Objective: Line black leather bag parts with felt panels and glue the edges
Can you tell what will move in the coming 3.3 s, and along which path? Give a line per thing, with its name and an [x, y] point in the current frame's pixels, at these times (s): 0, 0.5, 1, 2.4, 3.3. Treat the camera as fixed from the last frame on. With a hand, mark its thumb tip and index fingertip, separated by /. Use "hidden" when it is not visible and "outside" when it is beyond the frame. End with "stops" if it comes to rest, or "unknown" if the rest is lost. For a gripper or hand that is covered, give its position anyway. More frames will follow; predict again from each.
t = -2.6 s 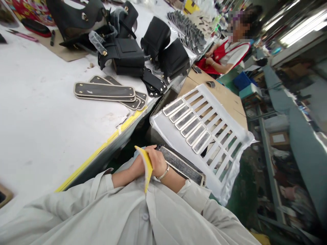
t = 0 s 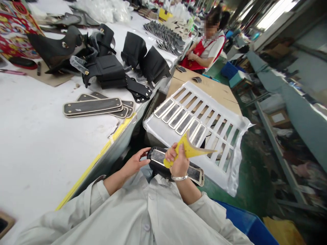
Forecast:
yellow plastic scraper: [185, 148] [164, 143] [166, 160] [208, 172] [214, 200]
black leather bag with lined base: [171, 165] [178, 166] [172, 164] [175, 168] [173, 172]
left hand: [150, 160]/[151, 148] [151, 161]/[153, 149] [152, 163]/[158, 149] [196, 187]/[200, 169] [166, 167]/[167, 150]
right hand: [183, 142]/[174, 146] [160, 137]/[154, 142] [162, 161]/[160, 165] [209, 179]/[209, 177] [211, 193]/[206, 197]

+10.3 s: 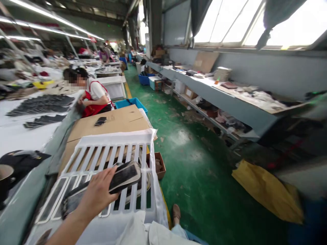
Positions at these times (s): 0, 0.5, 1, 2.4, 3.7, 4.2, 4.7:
black leather bag with lined base: [105, 187] [156, 167] [203, 148] [230, 90] hidden hidden hidden
glue bottle with green nozzle: [217, 82] [217, 82] [217, 82] [217, 82] [217, 82] [220, 80] [227, 75]
left hand: [112, 189]/[114, 169] [166, 168]/[166, 152] [210, 151]/[215, 135] [231, 85]/[233, 78] unknown

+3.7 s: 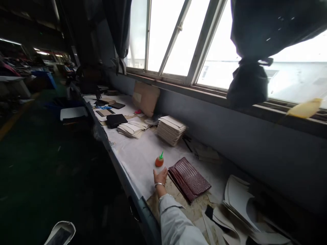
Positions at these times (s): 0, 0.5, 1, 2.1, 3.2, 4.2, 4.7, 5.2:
black leather bag with lined base: hidden hidden hidden [119, 165] [72, 228] [75, 227] [73, 228] [72, 229]
glue bottle with green nozzle: [159, 161] [158, 157] [164, 175] [177, 155] [133, 159] [122, 175] [121, 176] [125, 177]
right hand: [155, 170]/[164, 166] [155, 159]/[159, 156] [172, 182]/[157, 173] [177, 160]/[177, 152] [137, 169]/[126, 154] [124, 182]/[109, 177] [124, 182]/[109, 179] [128, 183]/[114, 178]

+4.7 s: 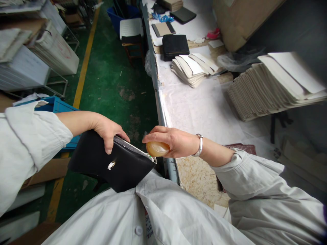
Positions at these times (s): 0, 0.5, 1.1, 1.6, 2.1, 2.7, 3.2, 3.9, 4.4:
black leather bag with lined base: [111, 162] [111, 163] [109, 161] [106, 162] [103, 166] [97, 170] [97, 170] [97, 170] hidden
glue bottle with green nozzle: [157, 148] [162, 151] [166, 151] [161, 147] [157, 150] [156, 149] [148, 151] [165, 148] [162, 148]
left hand: [108, 153]/[130, 143] [106, 152]/[129, 142] [104, 151]/[127, 142] [101, 152]/[125, 141] [98, 156]/[123, 143] [91, 161]/[119, 146] stops
right hand: [160, 153]/[142, 143] [164, 156]/[148, 144] [165, 157]/[152, 142] [162, 155]/[148, 138] [159, 157]/[144, 141] [158, 157]/[142, 140] [151, 163]/[137, 144] [164, 158]/[153, 138] [164, 157]/[153, 137]

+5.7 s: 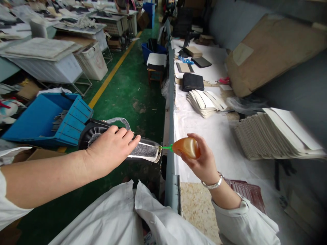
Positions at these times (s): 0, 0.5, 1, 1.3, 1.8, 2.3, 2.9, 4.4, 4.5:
black leather bag with lined base: [122, 143] [124, 141] [121, 140] [120, 138] [120, 137] [118, 135] [120, 133] [115, 134] [116, 140]
glue bottle with green nozzle: [185, 148] [186, 154] [180, 154] [175, 155] [175, 152] [177, 148] [174, 148] [166, 151] [171, 149]
left hand: [125, 146]/[140, 138] [127, 145]/[140, 137] [126, 143]/[137, 135] [127, 142]/[137, 134] [127, 141]/[137, 133] [125, 140]/[136, 133] [127, 142]/[138, 134] [121, 141]/[133, 134] [116, 143]/[130, 134]
right hand: [181, 154]/[188, 137] [181, 157]/[188, 141] [177, 158]/[180, 141] [173, 158]/[175, 141] [173, 155]/[177, 139] [173, 152]/[179, 137] [169, 151]/[177, 139] [165, 149]/[170, 144] [170, 148]/[174, 142]

